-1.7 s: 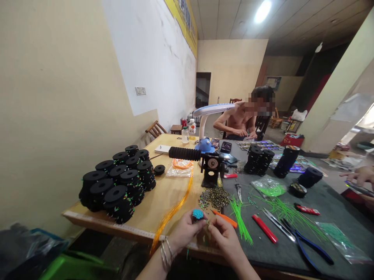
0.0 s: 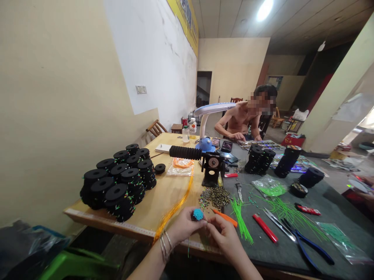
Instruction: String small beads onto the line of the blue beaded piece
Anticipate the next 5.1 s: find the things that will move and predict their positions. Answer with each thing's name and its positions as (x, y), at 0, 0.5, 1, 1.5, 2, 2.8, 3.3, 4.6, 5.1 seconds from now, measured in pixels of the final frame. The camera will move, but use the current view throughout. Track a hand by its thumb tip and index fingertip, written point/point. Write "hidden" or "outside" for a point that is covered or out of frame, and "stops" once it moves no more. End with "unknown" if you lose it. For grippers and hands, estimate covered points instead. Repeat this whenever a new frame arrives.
blue beaded piece: (198, 214) (189, 200) (204, 223) (193, 211) (195, 213) (198, 220) (194, 209) stops
orange-handled needle tool: (226, 218) (226, 218) (226, 218) (226, 218) (226, 218) (226, 218) (226, 218) (203, 216) (204, 214)
left hand: (210, 224)/(204, 222) (198, 202)/(195, 204) (204, 225)/(216, 218) (205, 215)/(203, 212) (204, 217)/(200, 221) (204, 219)/(206, 223) (205, 210)/(199, 217) stops
right hand: (206, 223)/(206, 228) (208, 222)/(212, 225) (207, 216)/(212, 223) (205, 215)/(205, 216) (210, 216)/(211, 222) (204, 212)/(206, 224) (205, 214)/(206, 217) (210, 218)/(211, 232) (207, 220)/(202, 217)

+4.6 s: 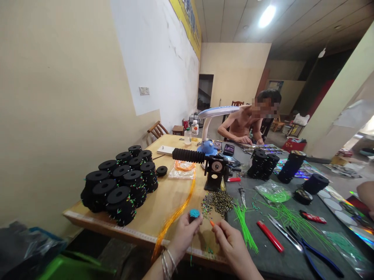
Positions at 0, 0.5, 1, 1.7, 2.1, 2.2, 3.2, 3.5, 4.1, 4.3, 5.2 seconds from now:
blue beaded piece: (195, 214) (196, 214) (198, 217) (201, 219) (200, 213) (199, 213) (207, 222) (206, 220) (202, 215) stops
left hand: (204, 214)/(199, 221) (207, 215)/(200, 223) (207, 218)/(203, 224) (205, 222)/(204, 226) (210, 216)/(202, 222) (210, 217)/(202, 223) (202, 224)/(207, 223) (203, 224)/(207, 223) (212, 216)/(206, 225) (214, 217)/(206, 224) (214, 219)/(209, 221)
right hand: (213, 225)/(215, 239) (211, 226)/(205, 223) (212, 226)/(206, 224) (213, 228)/(206, 226) (213, 227)/(207, 223) (214, 231)/(206, 227) (216, 229)/(209, 225) (214, 226)/(209, 225) (214, 225)/(213, 233) stops

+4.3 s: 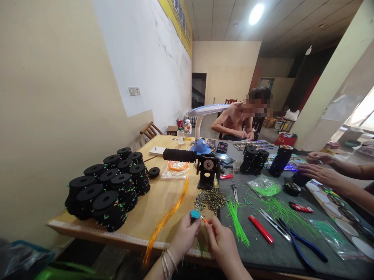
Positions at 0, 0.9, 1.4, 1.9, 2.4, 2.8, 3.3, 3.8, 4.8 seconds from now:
blue beaded piece: (195, 215) (194, 216) (202, 226) (201, 231) (197, 225) (194, 223) stops
orange-handled needle tool: (206, 222) (209, 222) (216, 231) (215, 238) (213, 233) (210, 225) (214, 222) (210, 234) (210, 234)
blue-handled pliers: (295, 239) (295, 239) (295, 239) (295, 239) (295, 239) (295, 239) (295, 239) (297, 242) (219, 243)
left hand: (205, 215)/(198, 223) (205, 217)/(201, 220) (212, 234)/(213, 224) (210, 236)/(209, 237) (207, 228)/(203, 232) (206, 224)/(201, 231) (203, 228)/(199, 234) (205, 228)/(201, 236) (204, 224)/(200, 228)
right hand: (207, 223)/(206, 232) (209, 222)/(208, 231) (218, 236)/(218, 242) (216, 239)/(218, 248) (213, 231)/(213, 241) (210, 225)/(210, 233) (221, 228)/(216, 218) (296, 249)/(301, 236) (223, 256)/(217, 241)

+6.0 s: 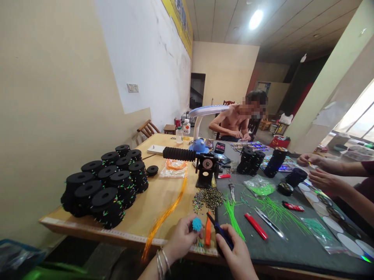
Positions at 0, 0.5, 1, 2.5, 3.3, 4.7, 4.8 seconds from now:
blue beaded piece: (198, 225) (200, 225) (202, 228) (189, 220) stops
blue-handled pliers: (221, 233) (221, 232) (230, 250) (299, 241) stops
silver thread snips: (270, 223) (270, 223) (270, 223) hidden (204, 224) (255, 216) (257, 217)
left hand: (204, 227)/(200, 232) (207, 227)/(203, 232) (213, 232)/(206, 237) (201, 219)/(197, 223) (202, 220)/(199, 222) (204, 222)/(198, 227) (204, 222)/(198, 226)
right hand: (217, 235)/(218, 234) (218, 234)/(218, 231) (229, 256)/(229, 245) (254, 218)/(253, 219) (204, 229)/(204, 235) (259, 214)/(260, 221) (260, 216)/(261, 219)

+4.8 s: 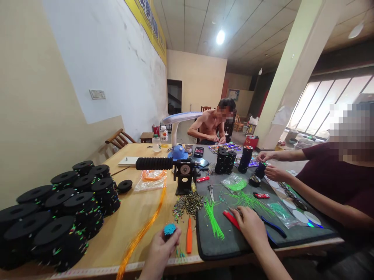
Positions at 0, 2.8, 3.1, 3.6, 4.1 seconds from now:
blue beaded piece: (169, 229) (176, 225) (170, 227) (169, 227) (171, 230)
silver thread snips: (233, 211) (241, 217) stops
long red lighter: (231, 219) (193, 229) (211, 221) (225, 218) (232, 224)
left hand: (182, 228)/(178, 234) (183, 223)/(182, 229) (181, 224)/(178, 232) (178, 224)/(175, 225) (182, 229)/(176, 233)
right hand: (235, 209)/(236, 211) (193, 209)/(190, 235) (212, 213)/(207, 224) (218, 219)/(220, 212) (186, 231)/(177, 230)

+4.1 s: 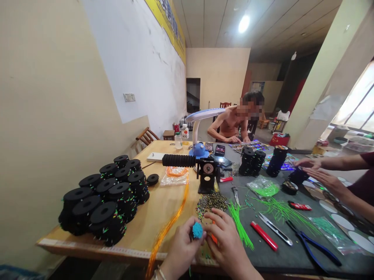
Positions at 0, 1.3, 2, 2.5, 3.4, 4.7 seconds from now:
blue beaded piece: (198, 230) (190, 231) (190, 236) (185, 237) (170, 263) (140, 278)
left hand: (208, 231)/(202, 235) (204, 236)/(201, 230) (203, 239)/(198, 240) (195, 242)/(191, 244) (179, 259)/(178, 267) (141, 270)/(148, 271)
right hand: (212, 234)/(203, 232) (211, 237)/(208, 238) (206, 237)/(202, 237) (200, 241)/(195, 241) (202, 233)/(195, 231) (169, 249)/(165, 251)

